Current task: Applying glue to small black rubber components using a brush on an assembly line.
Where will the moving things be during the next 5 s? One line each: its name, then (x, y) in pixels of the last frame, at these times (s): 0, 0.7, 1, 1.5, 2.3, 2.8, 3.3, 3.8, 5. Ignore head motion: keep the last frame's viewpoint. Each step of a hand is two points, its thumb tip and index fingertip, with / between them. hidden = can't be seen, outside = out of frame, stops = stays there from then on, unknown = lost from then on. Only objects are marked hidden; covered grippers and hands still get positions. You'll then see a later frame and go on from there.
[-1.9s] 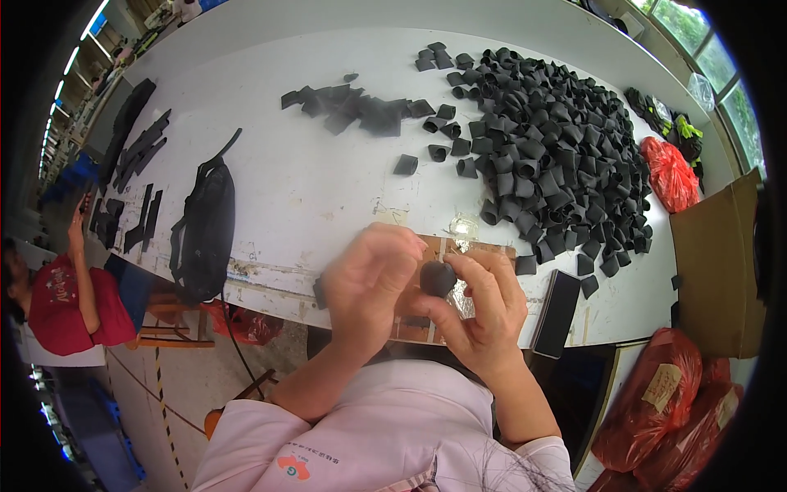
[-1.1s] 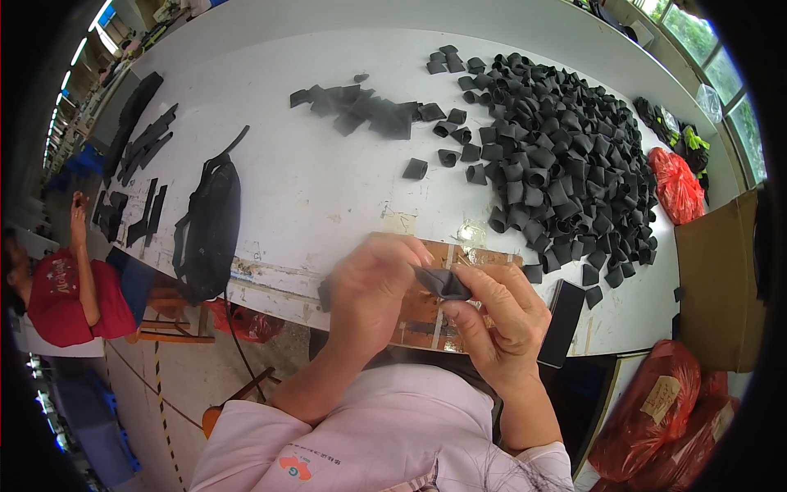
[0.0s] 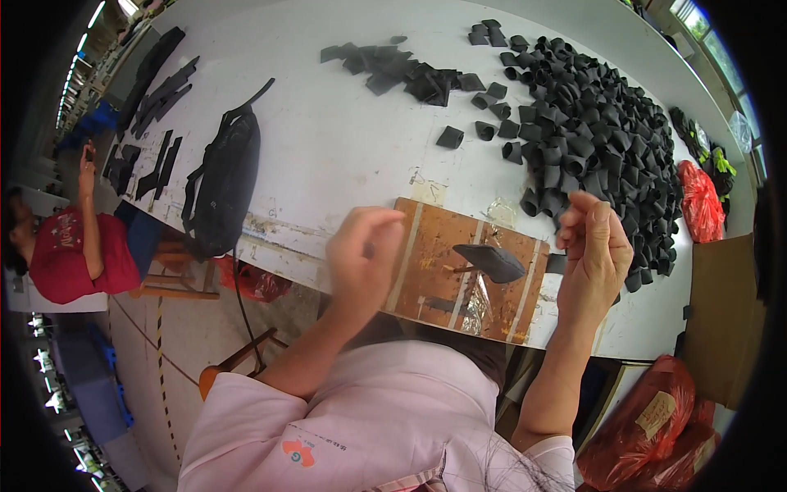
small black fabric sleeve: hidden (364, 247) (427, 285) (464, 323) (467, 284) (471, 300) (480, 261) (493, 269) (491, 263)
left hand: (396, 234)/(394, 222) (360, 250)/(359, 246) (416, 278)/(405, 244) (453, 321)/(451, 313) (446, 286)/(449, 282) (455, 286)/(459, 273) (468, 261)/(476, 233) (485, 261)/(486, 245) (485, 263)/(479, 255)
right hand: (582, 221)/(558, 224) (485, 310)/(486, 295) (428, 307)/(429, 298) (484, 327)/(472, 313) (469, 296)/(476, 289) (494, 297)/(482, 317) (503, 256)/(497, 261) (476, 284)/(504, 251) (502, 282)/(507, 274)

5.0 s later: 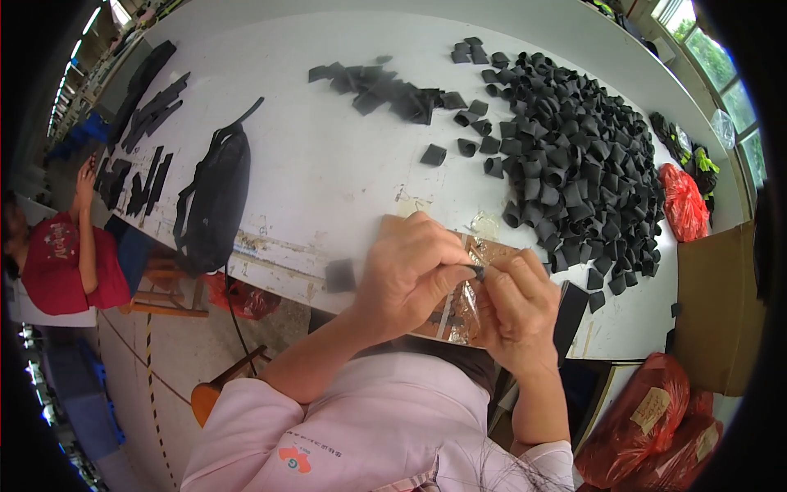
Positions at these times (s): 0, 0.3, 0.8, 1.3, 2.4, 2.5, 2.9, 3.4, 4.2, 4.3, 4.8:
small black fabric sleeve: (341, 276) (345, 267) (405, 289) (426, 328) (464, 299) (474, 289) (471, 277) (464, 258) (497, 280) (479, 277) (487, 269)
left hand: (469, 271)/(463, 264) (346, 255)/(342, 246) (381, 285)/(382, 279) (425, 307)/(432, 299) (444, 283)/(447, 268) (443, 267)/(450, 248) (464, 256)/(465, 222) (427, 238)/(433, 235) (470, 271)/(469, 268) (452, 264)/(449, 259) (476, 272)/(482, 262)
right hand: (486, 289)/(490, 280) (549, 231)/(535, 232) (424, 300)/(424, 286) (442, 322)/(442, 319) (486, 292)/(473, 303) (495, 264)/(482, 290) (478, 271)/(485, 264) (475, 283)/(491, 263) (480, 289)/(484, 264) stops

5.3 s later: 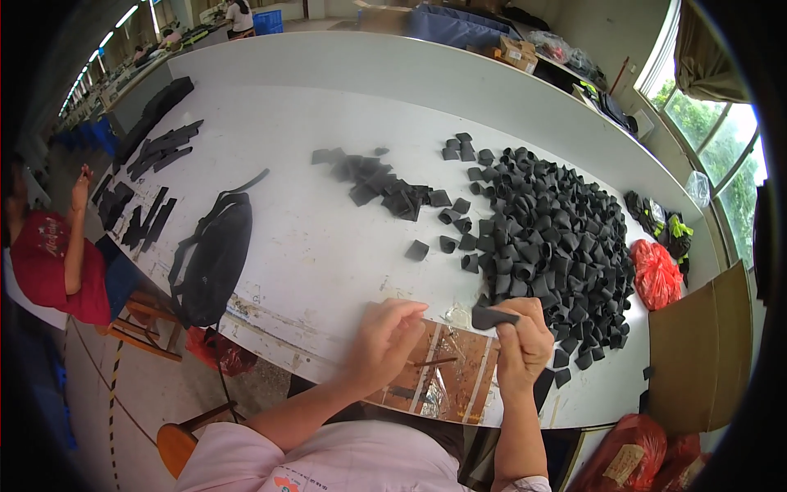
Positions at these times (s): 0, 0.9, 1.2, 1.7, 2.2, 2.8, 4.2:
larger bunch of flat black fabric pieces: (393, 194) (379, 212) (335, 255) (325, 307) (325, 307) (325, 307) hidden
smaller bunch of flat black fabric pieces: (348, 166) (348, 166) (348, 166) (353, 166) (365, 195) (333, 252) hidden
left hand: (421, 325)/(424, 309) (423, 238)/(427, 219) (381, 284)/(389, 263) (364, 189)/(359, 167) (400, 186)/(393, 169) (370, 258)/(372, 255) (409, 411)/(410, 392)
right hand: (484, 329)/(486, 318) (489, 262)/(489, 254) (497, 259)/(497, 249) (499, 259)/(499, 249) (499, 260)/(499, 252) (495, 254)/(496, 247) (416, 410)/(418, 407)

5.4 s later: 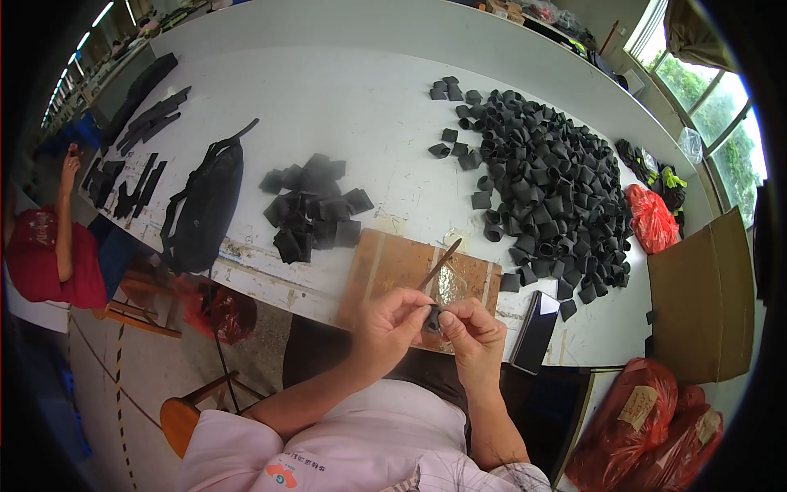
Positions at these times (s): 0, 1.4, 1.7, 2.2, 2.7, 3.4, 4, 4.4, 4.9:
small black fabric sleeve: (433, 320) (457, 258) (446, 249) (433, 237) (458, 260) (451, 261) (448, 258) (455, 257) (441, 252)
left hand: (428, 310)/(432, 305) (438, 239)/(451, 215) (429, 234)/(438, 223) (409, 224)/(421, 215) (448, 250)/(450, 232) (440, 260)/(444, 238) (440, 253)/(452, 242) (441, 252)/(449, 240) (425, 246)/(436, 237)
right hand: (445, 315)/(441, 316) (482, 245)/(467, 260) (462, 238)/(451, 251) (451, 220)/(444, 239) (467, 242)/(452, 253) (462, 253)/(447, 265) (446, 266)/(448, 245) (439, 269)/(446, 248) (442, 261)/(452, 258)

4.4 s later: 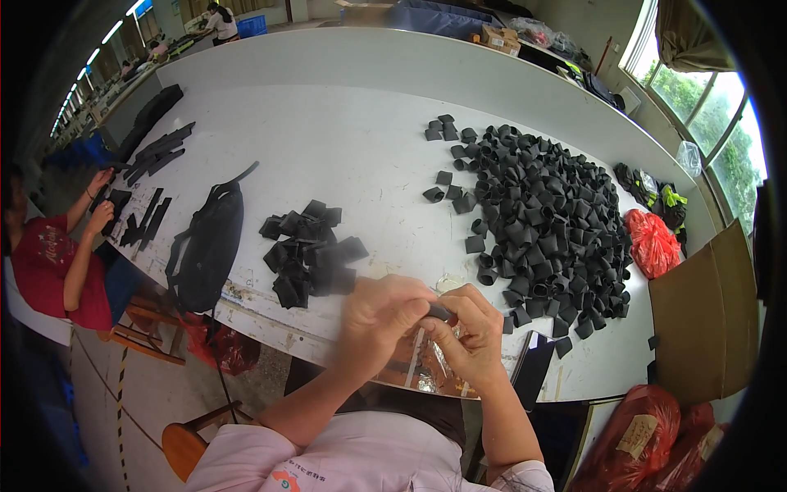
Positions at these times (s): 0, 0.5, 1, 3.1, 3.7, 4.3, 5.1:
small black fabric sleeve: (439, 312) (426, 308) (430, 302) (435, 344) (433, 344) hidden hidden
small black fabric sleeve: hidden hidden hidden hidden hidden (287, 284) (394, 333)
left hand: (424, 310)/(432, 297) (410, 303)/(420, 294) (423, 300)/(430, 295) (425, 356)/(423, 352) (411, 348)/(413, 347) (319, 288)/(304, 284) (387, 342)/(386, 340)
right hand: (425, 322)/(431, 303) (428, 315)/(438, 312) (428, 305)/(439, 310) (448, 354)/(450, 353) (439, 362)/(438, 361) (494, 310)/(489, 308) (399, 349)/(403, 341)

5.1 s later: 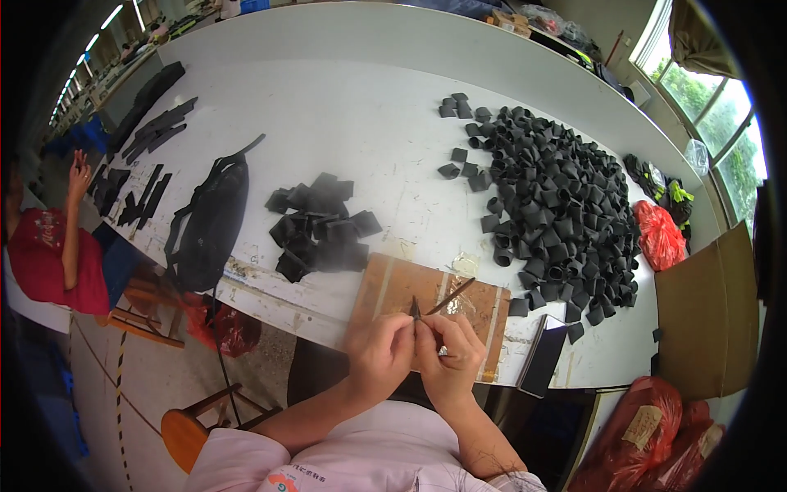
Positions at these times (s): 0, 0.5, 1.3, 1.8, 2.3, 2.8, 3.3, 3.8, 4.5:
small black fabric sleeve: (416, 311) (435, 331) (453, 287) (473, 282) (452, 285) (460, 284) (467, 284) (467, 286) hidden
left hand: (408, 322)/(407, 319) (425, 335)/(424, 315) (433, 269)/(447, 259) (466, 288)/(474, 273) (423, 277)/(426, 274) (454, 284)/(457, 277) (460, 279)/(463, 274) (449, 287)/(453, 277) (311, 259)/(293, 252)
right hand: (421, 329)/(425, 320) (449, 337)/(448, 331) (477, 271)/(462, 284) (464, 302)/(478, 277) (464, 291)/(472, 289) (459, 291)/(465, 289) (463, 298)/(466, 278) (464, 300)/(466, 292) (551, 261)/(529, 263)

